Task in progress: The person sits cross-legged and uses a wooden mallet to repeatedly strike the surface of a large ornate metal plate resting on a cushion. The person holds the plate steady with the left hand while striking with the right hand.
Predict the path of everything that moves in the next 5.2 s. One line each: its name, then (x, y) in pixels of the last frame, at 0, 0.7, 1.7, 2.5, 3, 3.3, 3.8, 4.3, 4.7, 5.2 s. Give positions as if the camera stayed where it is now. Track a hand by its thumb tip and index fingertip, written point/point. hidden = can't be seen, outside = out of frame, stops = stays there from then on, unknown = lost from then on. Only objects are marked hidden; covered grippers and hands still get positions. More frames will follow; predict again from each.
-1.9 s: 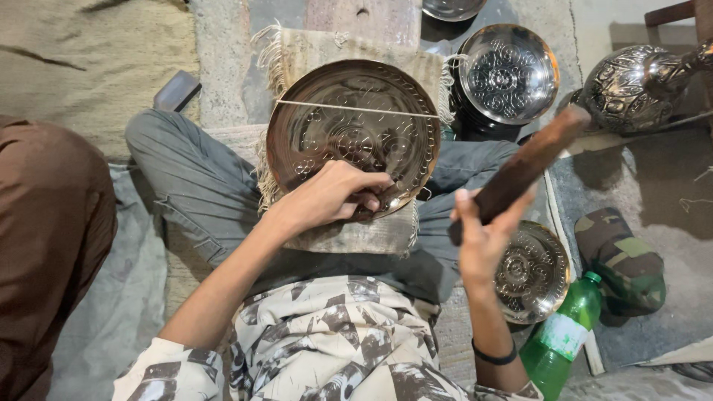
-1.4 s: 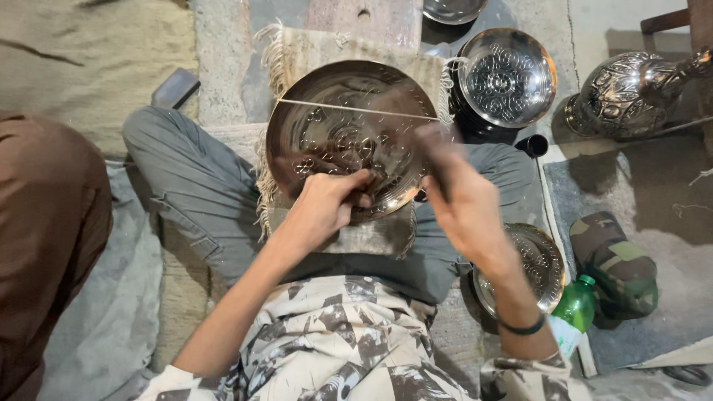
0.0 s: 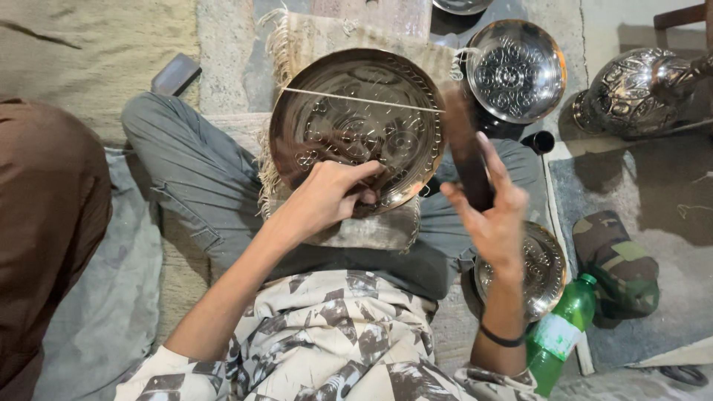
dark wooden mallet stick: (467, 150) (452, 187) (456, 192) (358, 123) (374, 122) (400, 158) (409, 177) (428, 176) (512, 178) (430, 182)
small metal chisel: (373, 178) (380, 187) (384, 191) (337, 177) (342, 179) (359, 175) (359, 174) (372, 185) stops
left hand: (364, 195)/(381, 170) (350, 207)/(389, 179) (350, 204)/(393, 179) (333, 196)/(342, 170) (335, 196)/(348, 172) (347, 191)/(365, 171) (357, 193)/(366, 171) (346, 202)/(376, 183) (339, 200)/(380, 178) (342, 207)/(381, 182)
right hand: (448, 188)/(489, 137) (436, 211)/(472, 168) (438, 213)/(480, 180) (421, 165)/(369, 119) (405, 173)/(391, 103) (421, 189)/(437, 129) (432, 205)/(429, 153) (429, 213)/(449, 169) (457, 213)/(512, 175) (422, 217)/(454, 177)

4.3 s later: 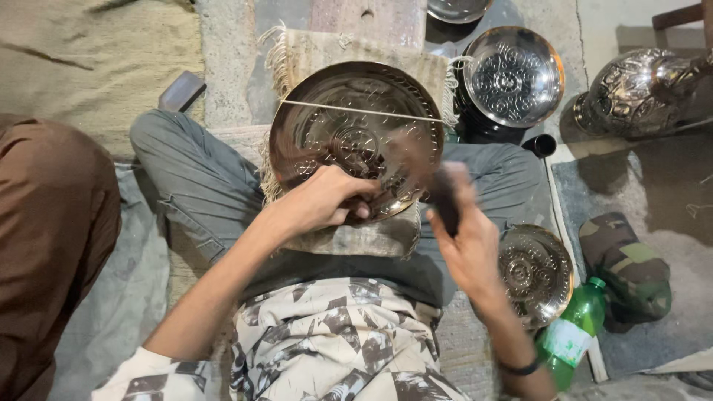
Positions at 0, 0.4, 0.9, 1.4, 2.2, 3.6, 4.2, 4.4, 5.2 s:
dark wooden mallet stick: (429, 182) (512, 182) (430, 188) (435, 161) (344, 118) (499, 97) (504, 104) (524, 136) (478, 61)
small metal chisel: (373, 193) (376, 192) (376, 197) (364, 191) (326, 186) (242, 100) (234, 84) (278, 134) (299, 56)
white string: (363, 110) (363, 110) (363, 110) (363, 110) (363, 110) (355, 110) (379, 75) stops
left hand: (348, 210)/(377, 190) (341, 208)/(381, 185) (345, 215)/(383, 189) (341, 209)/(372, 183) (326, 199)/(326, 180) (266, 118)/(254, 103) (267, 101)/(253, 81) (292, 136)/(282, 115) (296, 87)/(308, 52)
right hand: (431, 219)/(449, 174) (458, 218)/(513, 179) (424, 223)/(454, 183) (440, 197)/(464, 154) (415, 134)/(346, 108) (443, 133)/(473, 111) (458, 143)/(484, 124) (477, 158)/(501, 143) (432, 110)/(448, 76)

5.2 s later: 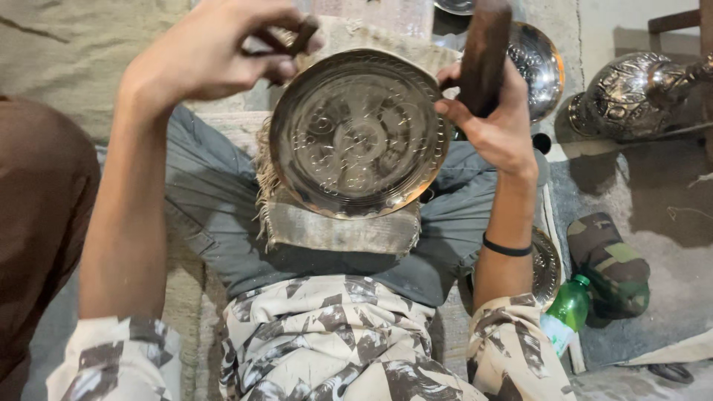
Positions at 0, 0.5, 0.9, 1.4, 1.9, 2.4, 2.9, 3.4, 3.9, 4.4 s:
dark wooden mallet stick: (485, 56) (481, 74) (488, 60) (506, 150) (484, 163) (523, 113) (412, 151) (454, 166) (439, 186) (433, 186)
small metal chisel: (299, 40) (309, 46) (280, 58) (281, 121) (391, 174) (387, 174) (384, 179) (396, 191) (397, 195) (396, 198)
white string: (385, 68) (384, 69) (362, 90) (363, 96) stops
left hand: (294, 73)/(308, 36) (297, 73)/(316, 32) (262, 79)/(281, 43) (306, 141)/(298, 116) (392, 189)/(396, 165) (381, 189)/(391, 164) (383, 194)/(394, 168) (381, 208)/(406, 184) (372, 207)/(411, 187) (373, 210)/(401, 194)
right hand: (434, 104)/(452, 70) (444, 95)/(464, 69) (447, 99)/(461, 68) (464, 166)/(484, 148) (449, 188)/(464, 180) (479, 149)/(512, 113) (451, 170)/(459, 133) (463, 198)/(481, 162) (464, 208)/(477, 172) (456, 209)/(466, 167)

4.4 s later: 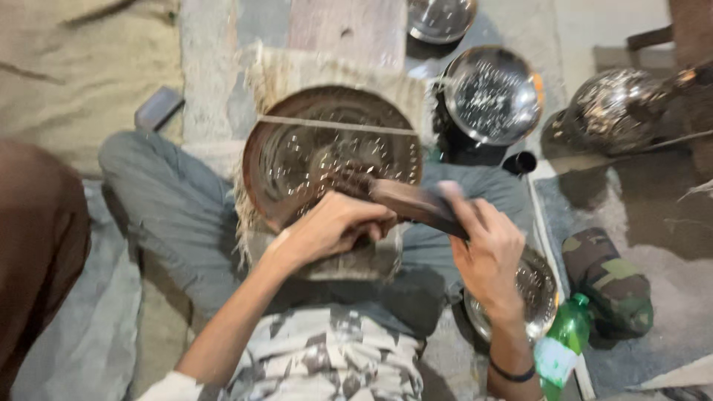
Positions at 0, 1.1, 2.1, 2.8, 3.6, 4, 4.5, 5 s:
dark wooden mallet stick: (421, 207) (489, 193) (415, 142) (385, 182) (489, 174) (497, 210) (527, 180) (449, 148)
small metal chisel: (384, 221) (375, 207) (359, 202) (360, 205) (384, 214) (390, 223) (381, 210) (364, 207)
left hand: (362, 234)/(389, 217) (371, 218)/(381, 193) (351, 219)/(365, 194) (348, 220)/(361, 189) (358, 227)/(385, 205) (352, 237)/(390, 216) (362, 223)/(385, 206) (344, 227)/(367, 197)
right hand: (446, 230)/(452, 188) (446, 218)/(457, 211) (443, 189)/(454, 164) (442, 189)/(437, 161) (458, 221)/(479, 199) (452, 235)/(479, 222) (469, 206)/(509, 188) (435, 198)/(444, 148)

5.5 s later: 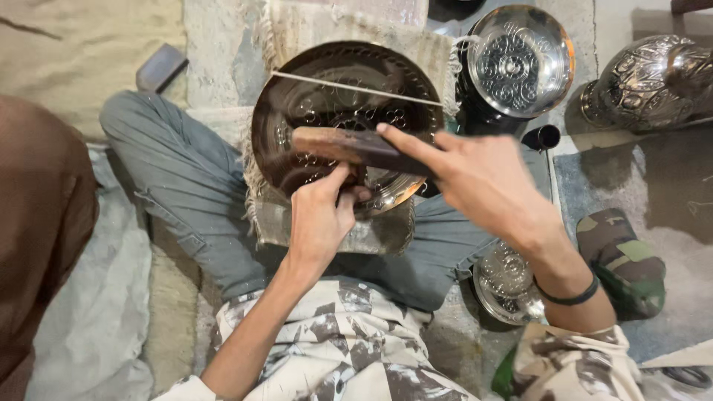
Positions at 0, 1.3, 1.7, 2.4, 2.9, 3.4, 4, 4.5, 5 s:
dark wooden mallet stick: (362, 148) (424, 179) (554, 149) (408, 109) (349, 154) (397, 158) (441, 189) (514, 162) (449, 117)
small metal chisel: (355, 177) (377, 185) (385, 180) (360, 175) (338, 181) (365, 182) (379, 190) (385, 186) (364, 177)
left hand: (348, 193)/(358, 168) (358, 199)/(382, 180) (360, 197)/(384, 179) (342, 192)/(358, 163) (335, 200)/(340, 171) (353, 193)/(369, 175) (351, 205)/(388, 186) (349, 201)/(384, 176) (346, 192)/(363, 173)
right hand: (435, 158)/(394, 127) (441, 216)/(453, 171) (471, 183)/(535, 150) (438, 167)/(419, 115) (433, 154)/(366, 119) (446, 189)/(431, 140) (439, 215)/(475, 175) (449, 199)/(500, 168) (436, 178)/(450, 119)

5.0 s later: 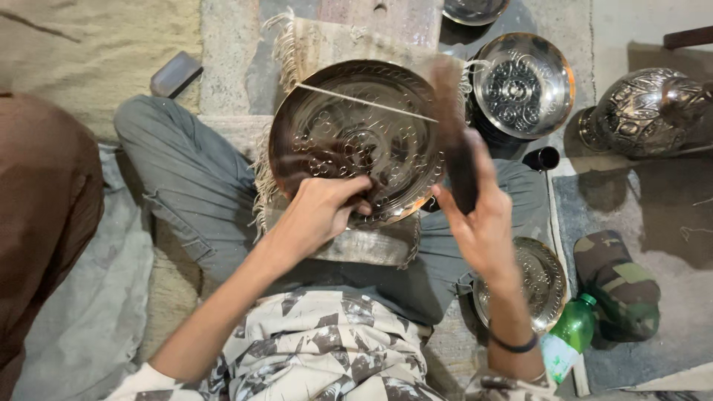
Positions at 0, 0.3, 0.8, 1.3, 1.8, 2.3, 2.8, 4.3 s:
dark wooden mallet stick: (455, 136) (364, 166) (372, 174) (484, 179) (489, 142) (473, 180) (414, 207) (378, 167)
small metal chisel: (369, 189) (349, 189) (330, 199) (367, 188) (369, 185) (379, 196) (384, 209) (348, 188)
left hand: (350, 203)/(367, 185) (334, 210)/(346, 178) (337, 205)/(337, 187) (362, 203)/(375, 183) (363, 202)/(374, 179) (357, 210)/(383, 192) (353, 219)/(384, 204) (334, 205)/(348, 179)
right hand: (440, 193)/(456, 138) (436, 184)/(383, 140) (447, 192)/(397, 144) (441, 226)/(495, 190) (455, 195)/(512, 144) (439, 220)/(458, 185) (424, 242)/(442, 206) (423, 195)/(394, 141)

